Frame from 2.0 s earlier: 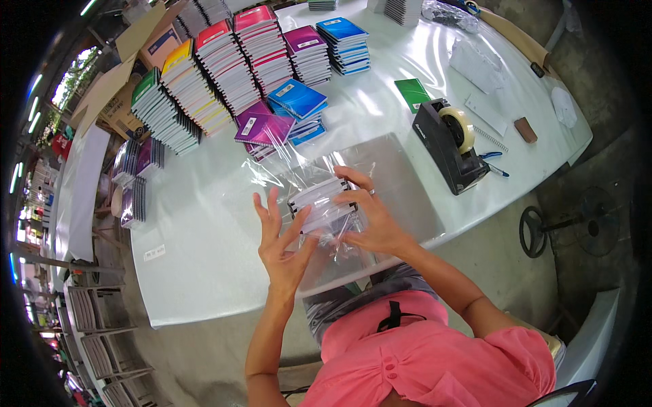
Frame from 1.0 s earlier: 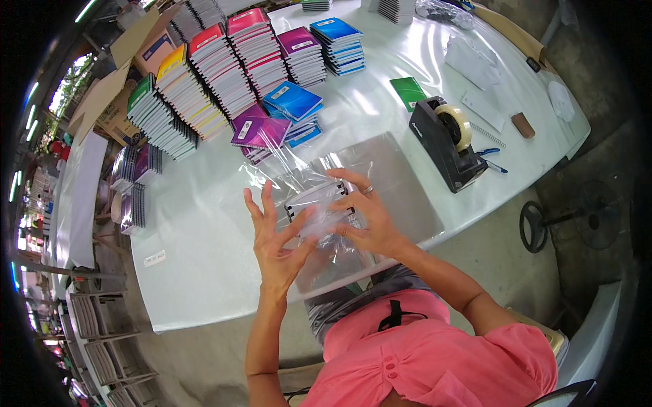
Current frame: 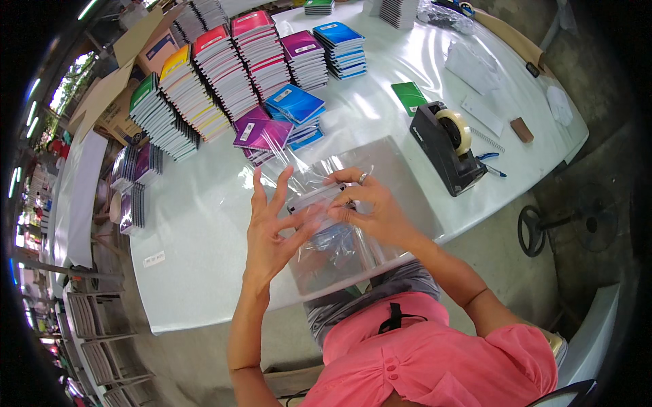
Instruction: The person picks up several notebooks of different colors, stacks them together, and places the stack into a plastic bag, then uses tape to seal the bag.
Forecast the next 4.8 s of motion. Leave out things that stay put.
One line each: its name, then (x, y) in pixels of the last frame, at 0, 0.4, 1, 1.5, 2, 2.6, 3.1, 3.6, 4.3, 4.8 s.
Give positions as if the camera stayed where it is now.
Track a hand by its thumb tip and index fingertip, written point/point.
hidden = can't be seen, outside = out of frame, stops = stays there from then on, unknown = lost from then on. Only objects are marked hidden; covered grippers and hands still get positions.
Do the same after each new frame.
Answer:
plastic-wrapped bundle of notebooks: (321, 214) (323, 212) (326, 216) (324, 215) (324, 213) (323, 213) (333, 213) (342, 211) (324, 211) (311, 209)
strip of clear tape: hidden hidden hidden hidden (474, 158) (504, 192) (334, 207) (338, 223) hidden hidden
left hand: (316, 227)/(314, 208) (310, 194)/(281, 149) (311, 231)/(314, 191) (311, 242)/(325, 206) (305, 237)/(322, 201) (306, 239)/(320, 203) (318, 236)/(327, 203) (322, 234)/(326, 199) (239, 161)/(233, 142) (323, 242)/(255, 185)
right hand: (331, 217)/(336, 208) (328, 198)/(329, 185) (348, 223)/(325, 203) (445, 155)/(442, 149) (479, 168)/(473, 168) (485, 194)/(488, 194) (344, 212)/(352, 224) (344, 229)/(354, 242) (295, 262)/(290, 254) (328, 234)/(318, 180)

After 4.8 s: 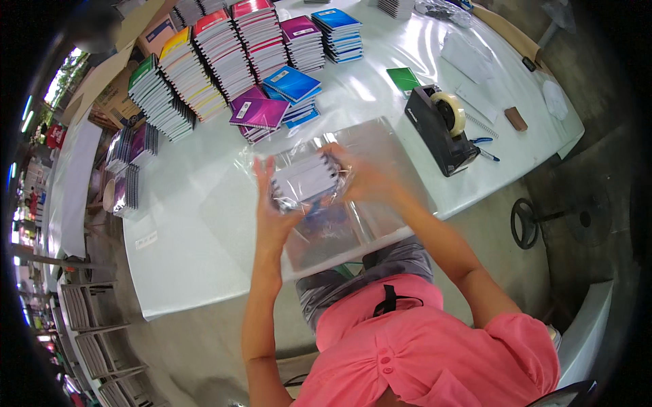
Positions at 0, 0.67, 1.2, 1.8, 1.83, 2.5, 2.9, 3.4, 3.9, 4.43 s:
plastic-wrapped bundle of notebooks: (307, 183) (307, 185) (305, 189) (304, 186) (304, 186) (303, 187) (305, 188) (310, 188) (317, 190) (320, 194)
left hand: (318, 211)/(252, 158) (264, 204)/(263, 171) (299, 218)/(287, 187) (300, 212)/(292, 186) (298, 211)/(291, 186) (295, 186)/(282, 124) (293, 186)/(300, 172) (294, 211)/(301, 170) stops
right hand: (323, 206)/(315, 153) (344, 172)/(339, 163) (334, 211)/(317, 180) (325, 207)/(315, 184) (324, 206)/(314, 185) (313, 187)/(310, 172) (313, 180)/(300, 164) (312, 186)/(301, 175) (464, 122)/(465, 119) (482, 159)/(478, 161)

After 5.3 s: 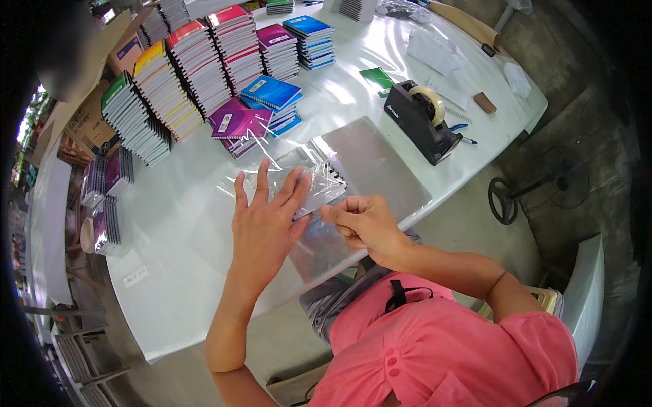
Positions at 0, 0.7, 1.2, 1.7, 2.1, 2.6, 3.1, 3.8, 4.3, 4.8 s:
plastic-wrapped bundle of notebooks: (314, 195) (328, 183) (189, 215) (96, 164) (108, 157) stops
left hand: (305, 218)/(309, 176) (332, 218)/(311, 148) (210, 250)/(164, 178) (114, 187)/(100, 146) (123, 179)/(104, 156) (190, 194)/(171, 173) (354, 227)/(353, 193) (389, 240)/(391, 209) (365, 215)/(365, 176) (272, 115)/(274, 112)
right hand: (325, 209)/(331, 221) (333, 204)/(333, 166) (212, 220)/(177, 201) (226, 213)/(209, 202) (301, 190)/(288, 181) (348, 188)/(332, 173) (390, 195)/(380, 179) (404, 181)/(400, 161) (307, 50)/(292, 40) (296, 29)/(292, 27)

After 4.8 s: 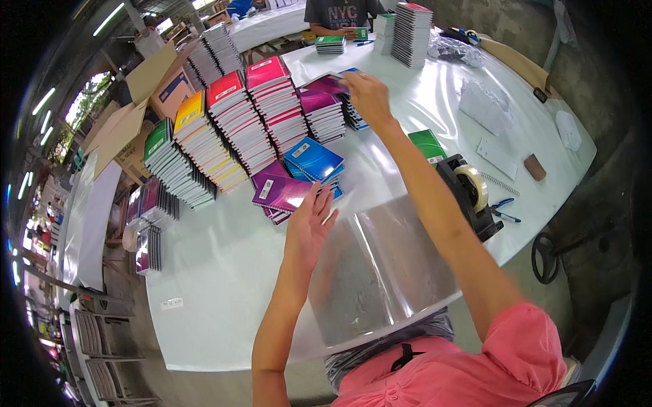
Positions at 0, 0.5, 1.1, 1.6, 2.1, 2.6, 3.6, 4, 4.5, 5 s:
purple spiral notebook: (328, 85) (284, 211) hidden hidden hidden hidden hidden hidden hidden hidden
blue spiral notebook: (314, 159) (319, 155) (260, 232) (263, 239) hidden hidden hidden hidden hidden hidden
purple spiral notebook: (282, 192) (282, 192) (283, 191) (284, 231) (265, 170) hidden hidden hidden hidden hidden
pink spiral notebook: (266, 71) (266, 71) (266, 71) (266, 71) (276, 65) (242, 181) hidden hidden hidden hidden
red spiral notebook: (225, 86) (225, 86) (225, 86) (225, 86) (225, 86) (225, 85) (221, 204) (229, 236) (231, 230) (266, 248)
yellow spiral notebook: (189, 110) (189, 110) (189, 110) (189, 110) (189, 110) (189, 110) (177, 119) (200, 219) (203, 221) (232, 251)
green spiral notebook: (157, 137) (157, 137) (157, 137) (157, 137) (157, 137) (157, 137) (157, 137) (157, 137) (158, 137) (236, 223)
left hand: (313, 194)/(318, 183) (278, 215)/(285, 204) (251, 237)/(254, 226) (240, 227)/(271, 215) (225, 161)/(250, 155) (224, 174)/(232, 167) (187, 203)/(207, 188) (180, 228)/(196, 212) (188, 227)/(196, 215) (226, 238)/(231, 223)
right hand: (344, 89)/(339, 86) (332, 154)/(343, 143) (299, 210)/(298, 205) (283, 198)/(271, 207) (288, 76)/(278, 70) (229, 97)/(224, 90) (184, 119)/(180, 119) (187, 190)/(175, 198) (178, 139)/(168, 140) (301, 202)/(287, 195)

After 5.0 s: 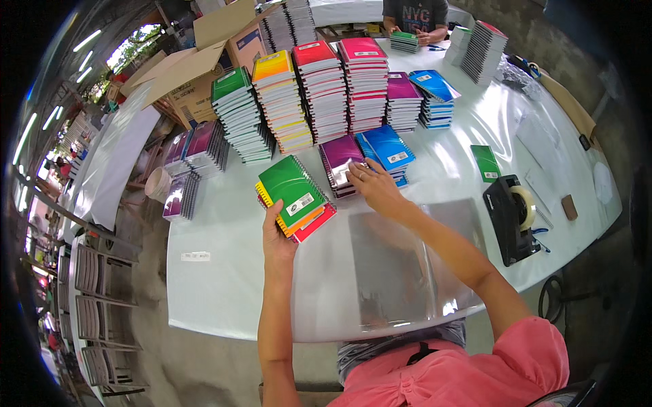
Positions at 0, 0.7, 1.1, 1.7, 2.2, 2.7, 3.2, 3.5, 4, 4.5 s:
yellow spiral notebook: (280, 217) (311, 242) (308, 219) (321, 209) (316, 214) (317, 215) (364, 278) hidden hidden hidden
green spiral notebook: (291, 189) (349, 194) (318, 177) (328, 168) (319, 172) (316, 176) (401, 256) hidden hidden hidden
purple spiral notebook: (342, 160) (333, 217) (334, 215) (334, 227) (329, 233) (339, 235) hidden hidden hidden hidden
blue spiral notebook: (385, 148) (385, 148) (382, 148) (359, 204) (352, 207) (356, 212) (406, 279) hidden hidden hidden
blue spiral notebook: (434, 84) (434, 84) (434, 84) (434, 84) (425, 82) (366, 161) (398, 287) (393, 299) (385, 317) (377, 303)
left hand: (280, 202)/(285, 189) (296, 210)/(319, 202) (305, 209)/(317, 201) (320, 199)/(332, 190) (311, 203)/(325, 194) (319, 208)/(327, 197) (383, 311)/(335, 231) (386, 315)/(325, 249) (387, 324)/(333, 254) (379, 311)/(344, 260)
right hand: (360, 184)/(348, 173) (330, 185)/(312, 185) (388, 148)/(399, 139) (390, 123)/(418, 105) (427, 82)/(443, 78) (389, 166)/(395, 171) (398, 298)/(394, 242) (380, 326)/(378, 263) (392, 315)/(394, 250) (383, 312)/(384, 257)

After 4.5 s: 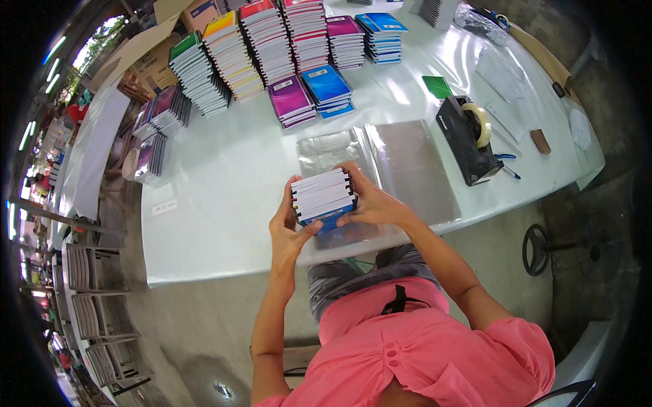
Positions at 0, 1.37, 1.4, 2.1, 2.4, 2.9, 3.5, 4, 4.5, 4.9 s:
blue spiral notebook: (328, 218) (374, 168) (374, 168) (373, 172) (373, 172) (371, 167) (370, 171) stops
left hand: (327, 222)/(289, 175) (359, 162)/(354, 157) (360, 163)/(355, 158) (335, 191)/(330, 164) (336, 186)/(328, 160) (372, 157)/(346, 142) (382, 175)/(343, 145) (385, 177)/(348, 144) (382, 178)/(343, 146) (379, 179)/(345, 150)
right hand: (337, 229)/(332, 172) (379, 160)/(393, 172) (379, 160)/(394, 172) (429, 179)/(442, 174) (430, 172)/(441, 148) (394, 212)/(385, 204) (395, 128)/(383, 120) (409, 113)/(393, 106) (351, 116)/(352, 116) (398, 155)/(396, 151)

